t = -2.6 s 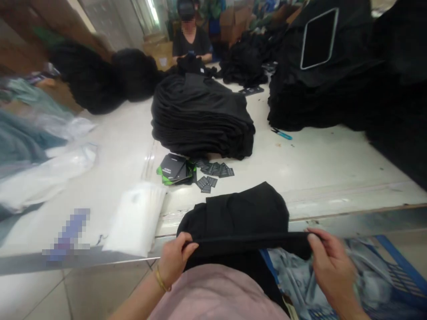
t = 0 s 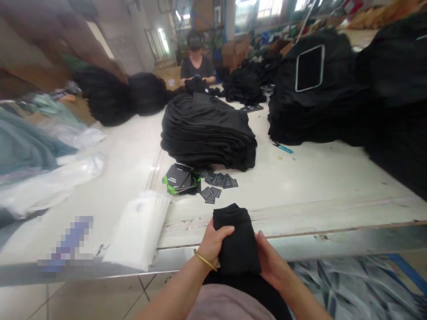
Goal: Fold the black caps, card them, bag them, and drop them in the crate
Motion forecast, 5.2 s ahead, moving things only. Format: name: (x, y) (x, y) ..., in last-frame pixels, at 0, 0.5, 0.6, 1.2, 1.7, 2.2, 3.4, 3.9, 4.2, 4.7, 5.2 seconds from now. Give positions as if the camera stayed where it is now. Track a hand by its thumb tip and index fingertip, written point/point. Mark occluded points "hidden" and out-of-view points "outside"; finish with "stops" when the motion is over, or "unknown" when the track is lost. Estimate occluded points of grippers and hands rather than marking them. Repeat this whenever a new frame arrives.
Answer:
black cap: (236, 240) (237, 223) (237, 225) (239, 217) (243, 218) (229, 224) (207, 258) (225, 278) (260, 235) (250, 271) (235, 230)
black and green header card: (179, 176) (181, 177) (182, 178) (230, 231) (233, 223) (226, 229) (214, 276) (233, 279) (236, 275) (240, 268) hidden
small black label: hidden hidden hidden hidden (210, 198) (227, 226) (221, 268) (235, 270) hidden hidden hidden
frosted plastic bag: (138, 229) (138, 229) (138, 229) (138, 229) (138, 229) (138, 229) (220, 219) (220, 226) (221, 231) (220, 220) (232, 225)
left hand: (234, 229)/(229, 217) (180, 174)/(170, 168) (181, 175)/(172, 170) (227, 228)/(222, 232) (206, 194)/(209, 188) (217, 236)/(222, 231) (211, 225)/(215, 225) unknown
right hand: (258, 231)/(243, 227) (243, 222)/(240, 213) (247, 223)/(242, 211) (245, 223)/(240, 219) (243, 222)/(242, 218) (234, 228)/(234, 222) (225, 266)/(216, 251) (240, 261)/(232, 258) (264, 230)/(253, 233) (243, 248)/(240, 245) (232, 241)/(229, 249)

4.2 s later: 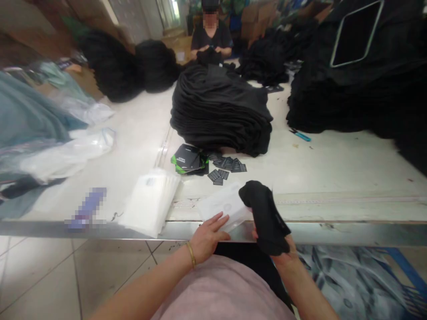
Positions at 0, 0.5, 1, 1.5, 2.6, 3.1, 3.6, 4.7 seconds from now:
black cap: (266, 216) (253, 246) (241, 210) (235, 219) hidden hidden hidden hidden
frosted plastic bag: (225, 210) (227, 199) (239, 205) (234, 219) hidden hidden hidden hidden
black cap: hidden hidden hidden hidden hidden (237, 82) (230, 87) (243, 209)
left hand: (218, 236)/(230, 238) (229, 231)/(251, 215) (253, 237)/(260, 213) (254, 191)/(253, 189) (234, 187)/(236, 180) (205, 116)/(205, 101) (202, 94)/(204, 94) (201, 207)/(202, 208)
right hand: (271, 212)/(258, 214) (248, 227)/(244, 223) (237, 219)/(233, 226) (259, 190)/(259, 197) unknown

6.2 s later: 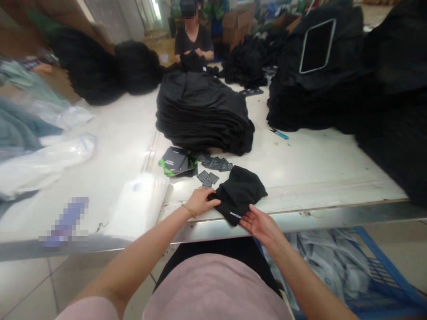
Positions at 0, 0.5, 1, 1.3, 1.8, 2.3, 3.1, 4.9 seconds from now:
black cap: (239, 193) (244, 188) (237, 200) (234, 210) (235, 209) (222, 205) (256, 209) (231, 212)
black and green header card: hidden hidden hidden (176, 159) (176, 159) (219, 209) (251, 213) (228, 215)
small black label: hidden hidden hidden hidden hidden hidden (214, 177) (231, 214)
left hand: (219, 200)/(215, 196) (227, 178)/(231, 179) (242, 194)/(234, 187) (240, 204)/(232, 197) (176, 159)/(165, 152) (213, 203)/(208, 204) (211, 184)/(211, 174) (146, 194)/(147, 194)
right hand: (249, 205)/(247, 206) (247, 199)/(246, 194) (251, 208)/(246, 207) (248, 202)/(235, 203) (238, 206)/(235, 204) (234, 201)/(226, 201) (256, 209)/(256, 205) (234, 211)/(235, 205)

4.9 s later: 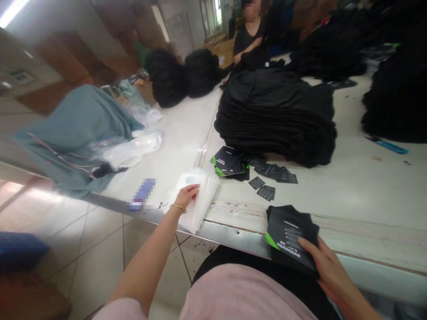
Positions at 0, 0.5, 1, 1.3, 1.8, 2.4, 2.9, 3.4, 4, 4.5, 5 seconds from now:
black cap: (295, 236) (300, 238) (307, 241) (317, 266) (317, 272) (294, 236) (278, 237) (274, 236) hidden hidden hidden
black and green header card: (291, 238) (307, 246) (331, 258) (319, 273) (330, 273) hidden hidden hidden hidden hidden hidden
small black label: (291, 237) (304, 243) (322, 249) (308, 260) hidden hidden hidden hidden hidden hidden hidden
frosted plastic bag: (193, 197) (271, 209) (277, 212) (279, 215) (283, 231) (294, 234) (284, 238) (280, 237) hidden outside hidden
black cap: hidden hidden hidden hidden hidden hidden hidden hidden hidden (314, 94) (296, 88)
left hand: (199, 189)/(199, 188) (286, 218)/(293, 212) (271, 240)/(284, 218) (274, 245)/(307, 225) (284, 275)/(337, 281) (294, 248)/(303, 223) (309, 234)/(307, 227) (292, 196)/(288, 198) (332, 209)/(335, 203) (281, 154)/(284, 136) (250, 103)/(250, 101)

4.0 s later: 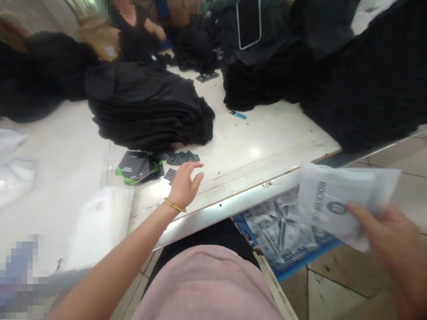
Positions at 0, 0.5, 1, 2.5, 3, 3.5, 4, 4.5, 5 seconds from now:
frosted plastic bag: (346, 204) (298, 223) hidden hidden hidden hidden hidden hidden hidden
black cap: hidden (151, 85) (148, 81) (202, 195) (218, 187) (223, 181) (223, 183) (203, 211) (203, 212)
left hand: (204, 174)/(205, 168) (159, 145)/(153, 128) (111, 101)/(114, 98) (184, 191)/(190, 190) (202, 195)/(196, 193) (204, 166)/(212, 177) (213, 177)/(206, 174) (202, 208)/(205, 200) (136, 164)/(122, 160)
right hand: (347, 203)/(351, 200) (299, 198)/(298, 195) (206, 115)/(204, 108) (184, 238)/(172, 231) (229, 199)/(229, 199) (231, 188)/(228, 185) (230, 190)/(228, 185) (217, 195)/(206, 199) (203, 202)/(203, 199)

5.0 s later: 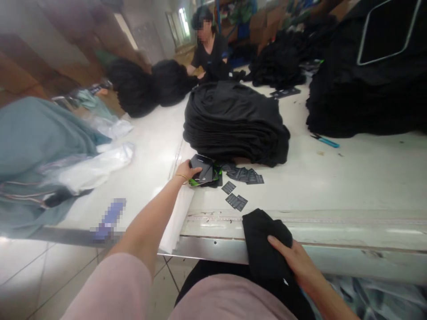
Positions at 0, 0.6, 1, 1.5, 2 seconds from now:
black cap: (268, 249) (272, 237) (287, 244) (267, 241) (266, 238)
black and green header card: (202, 169) (262, 241) (276, 245) (258, 248) (254, 244)
small black label: (232, 200) (232, 200) (232, 198) (257, 240) (259, 237)
left hand: (202, 168)/(191, 161) (257, 234)/(251, 233) (233, 201)/(235, 196) (236, 233)/(241, 223) (174, 201)/(175, 202)
right hand: (269, 236)/(266, 230) (280, 233)/(266, 228) (287, 242)/(283, 234) (264, 240)/(262, 229) (262, 238)/(263, 228)

